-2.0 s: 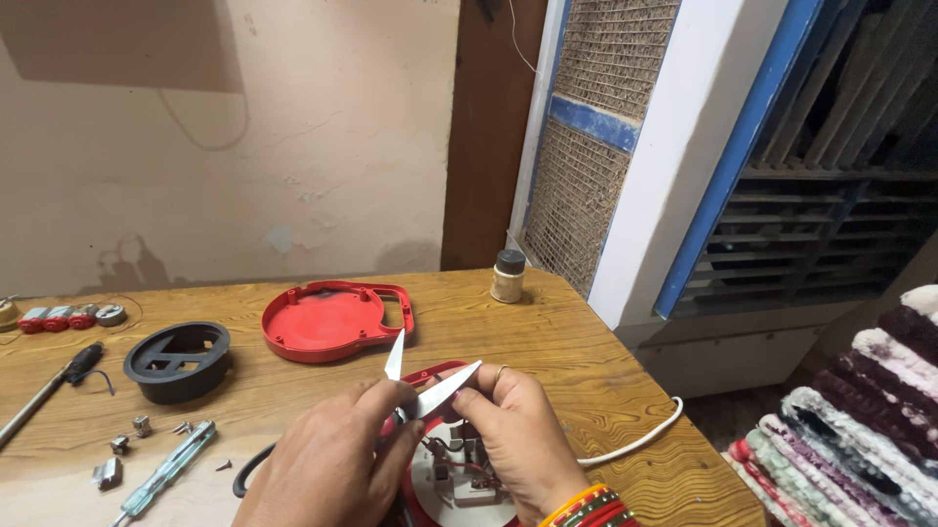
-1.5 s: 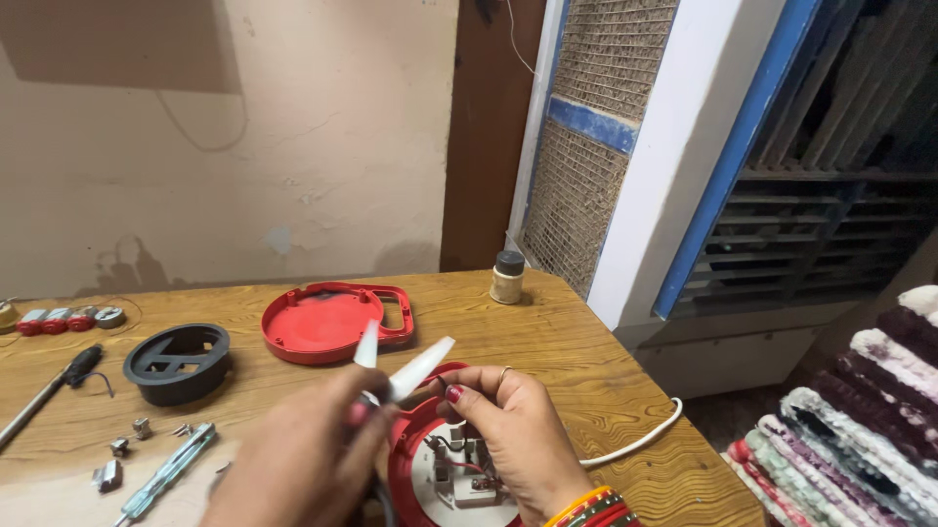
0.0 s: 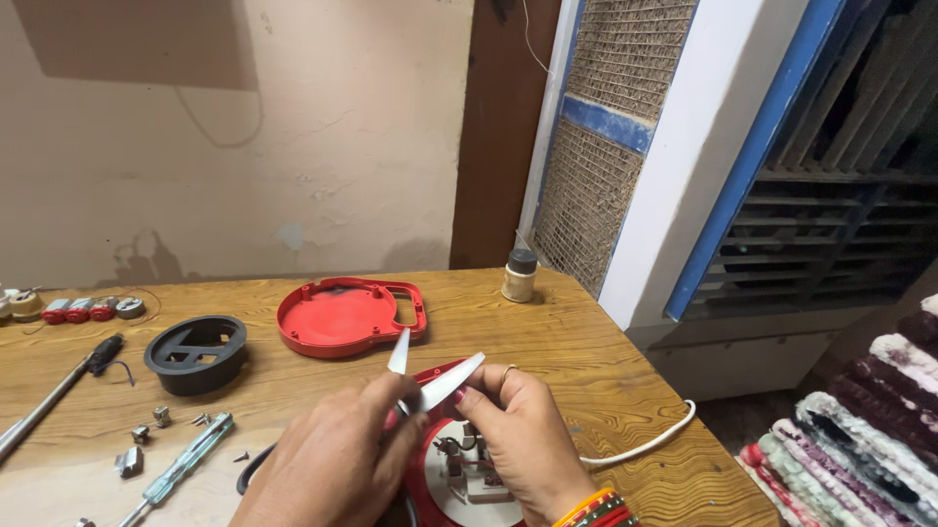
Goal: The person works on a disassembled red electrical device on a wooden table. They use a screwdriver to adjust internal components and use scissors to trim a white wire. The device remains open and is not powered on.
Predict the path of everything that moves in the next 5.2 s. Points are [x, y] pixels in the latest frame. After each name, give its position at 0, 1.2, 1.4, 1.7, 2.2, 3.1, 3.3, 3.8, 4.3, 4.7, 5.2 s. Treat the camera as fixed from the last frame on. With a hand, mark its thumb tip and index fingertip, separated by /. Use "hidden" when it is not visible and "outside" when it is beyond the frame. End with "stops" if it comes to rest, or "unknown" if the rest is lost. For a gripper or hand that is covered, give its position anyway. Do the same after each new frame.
scissors with black and red handles: [403, 408] [350, 376] [386, 399] [400, 413] [347, 374] [390, 404] [350, 378] [396, 412] [399, 417] [397, 422] [382, 429]
left hand: [412, 417]/[404, 393] [380, 382]/[363, 361] [405, 410]/[394, 386] [414, 426]/[408, 395] [377, 383]/[366, 362] [408, 404]/[398, 381] [365, 386]/[355, 371] [409, 430]/[402, 403] [413, 436]/[412, 388] [403, 438]/[372, 345] [371, 391]/[363, 388]

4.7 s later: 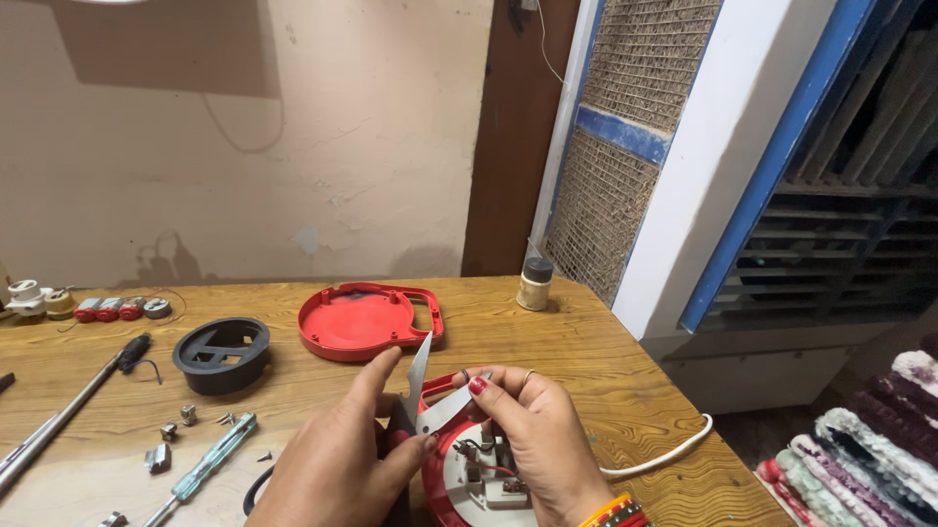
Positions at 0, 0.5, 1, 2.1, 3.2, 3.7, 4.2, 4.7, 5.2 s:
scissors with black and red handles: [416, 427] [402, 434] [404, 444] [400, 430] [372, 414] [291, 395] [373, 435] [382, 425] [392, 427]
left hand: [422, 444]/[392, 351] [392, 396]/[383, 392] [373, 415]/[364, 343] [430, 434]/[411, 382] [361, 381]/[350, 392] [335, 368]/[320, 387] [407, 445]/[397, 430] [401, 454]/[398, 424] [403, 448]/[412, 401]

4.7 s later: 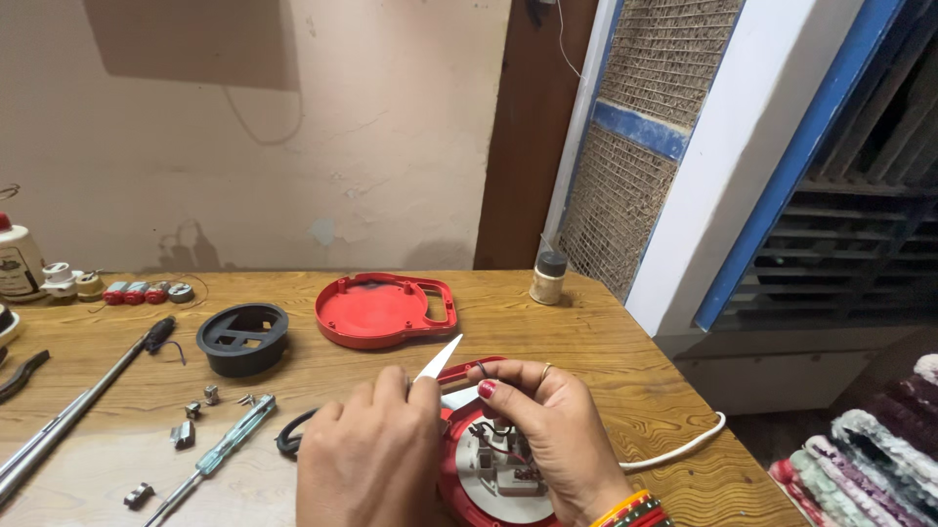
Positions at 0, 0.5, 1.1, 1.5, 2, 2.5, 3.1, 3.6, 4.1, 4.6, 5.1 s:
scissors with black and red handles: [402, 410] [411, 412] [409, 387] [416, 395] [425, 401] [425, 400] [424, 402] [397, 388] [427, 410] [418, 402] [426, 408]
left hand: [421, 439]/[418, 410] [422, 433]/[432, 388] [418, 411]/[418, 380] [430, 422]/[429, 387] [435, 428]/[437, 389] [437, 423]/[436, 390] [432, 426]/[436, 389] [421, 400]/[407, 370] [444, 433]/[440, 394] [432, 425]/[429, 386] [442, 430]/[441, 392]
right hand: [487, 385]/[476, 378] [493, 382]/[482, 373] [508, 371]/[486, 366] [498, 383]/[483, 377] [495, 380]/[482, 380] [498, 382]/[483, 380] [495, 385]/[481, 380] stops

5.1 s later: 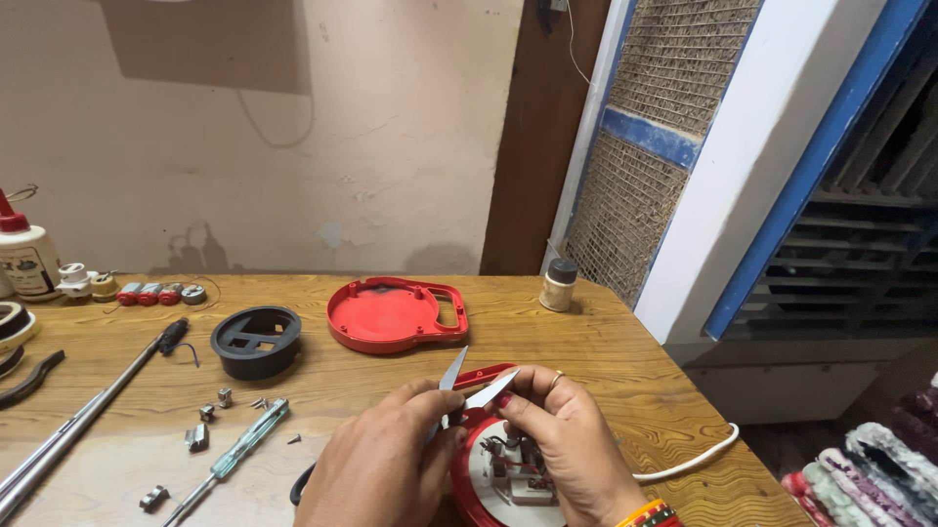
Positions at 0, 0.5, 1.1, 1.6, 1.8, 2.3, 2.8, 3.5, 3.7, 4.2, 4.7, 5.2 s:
scissors with black and red handles: [438, 414] [410, 396] [439, 414] [438, 415] [439, 415] [403, 386] [439, 417] [426, 410] [434, 414] [400, 394] [436, 414] [410, 403]
left hand: [454, 437]/[453, 399] [432, 411]/[420, 381] [451, 442]/[452, 398] [450, 438]/[454, 391] [455, 434]/[453, 393] [433, 395]/[421, 367] [455, 438]/[454, 395] [444, 426]/[439, 391] [452, 435]/[451, 396] [423, 413]/[418, 388] [448, 438]/[449, 396] [434, 413]/[422, 384]

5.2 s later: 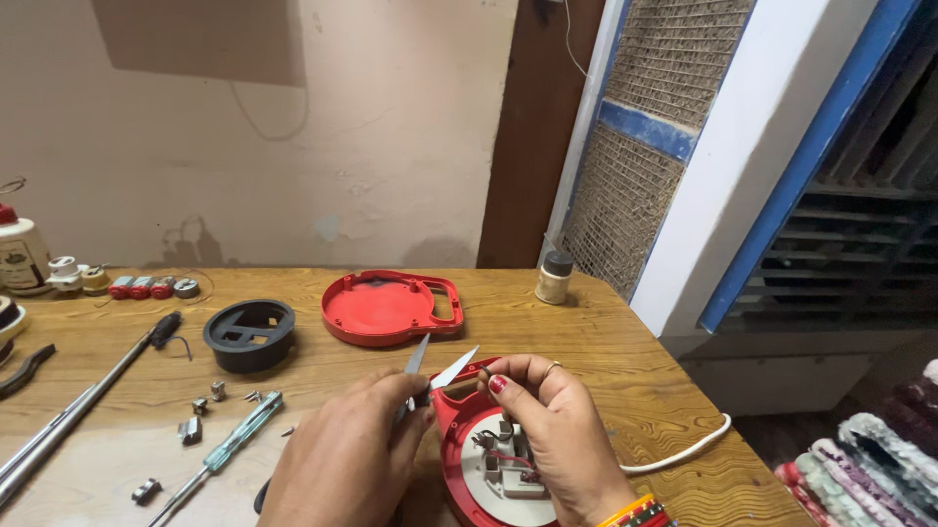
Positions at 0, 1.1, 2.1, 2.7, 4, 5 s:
scissors with black and red handles: [406, 398] [435, 413] [421, 393] [432, 407] [418, 406] [370, 462]
left hand: [430, 408]/[418, 380] [454, 433]/[453, 387] [440, 408]/[435, 377] [443, 421]/[442, 387] [434, 430]/[432, 387] [368, 450]/[368, 439]

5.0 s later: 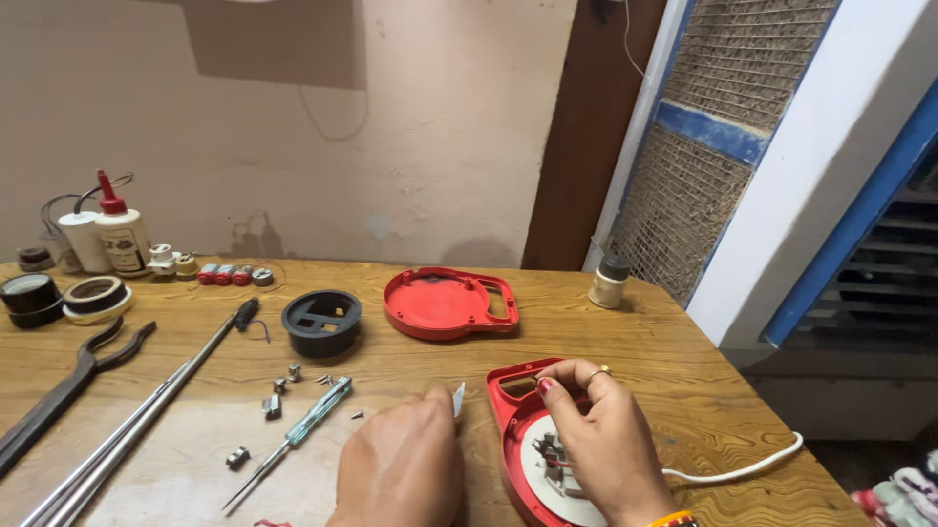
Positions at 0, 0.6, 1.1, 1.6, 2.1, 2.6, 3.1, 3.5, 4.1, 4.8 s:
scissors with black and red handles: [437, 444] [439, 439] [436, 446] [420, 492] [420, 492] [420, 492] [420, 492] [420, 492] [420, 492] hidden
thin black wire: [536, 382] [537, 387] [532, 398] [519, 406] [522, 391] [520, 414] [508, 413] [503, 408] [512, 405] [515, 402]
left hand: [430, 434]/[430, 423] [432, 446]/[434, 433] [445, 450]/[433, 429] [354, 430]/[341, 416] [381, 412]/[378, 384] [497, 413]/[493, 400] [495, 411]/[483, 413] [488, 406]/[494, 418] [507, 398]/[498, 405] [505, 393]/[487, 397]
right hand: [544, 385]/[538, 384] [546, 389]/[539, 389] [541, 399]/[543, 398] [526, 404]/[530, 397] [528, 396]/[533, 391] [513, 416]/[514, 400] [511, 417]/[514, 409] [509, 418]/[506, 410] [522, 409]/[518, 406] [525, 410]/[519, 404]

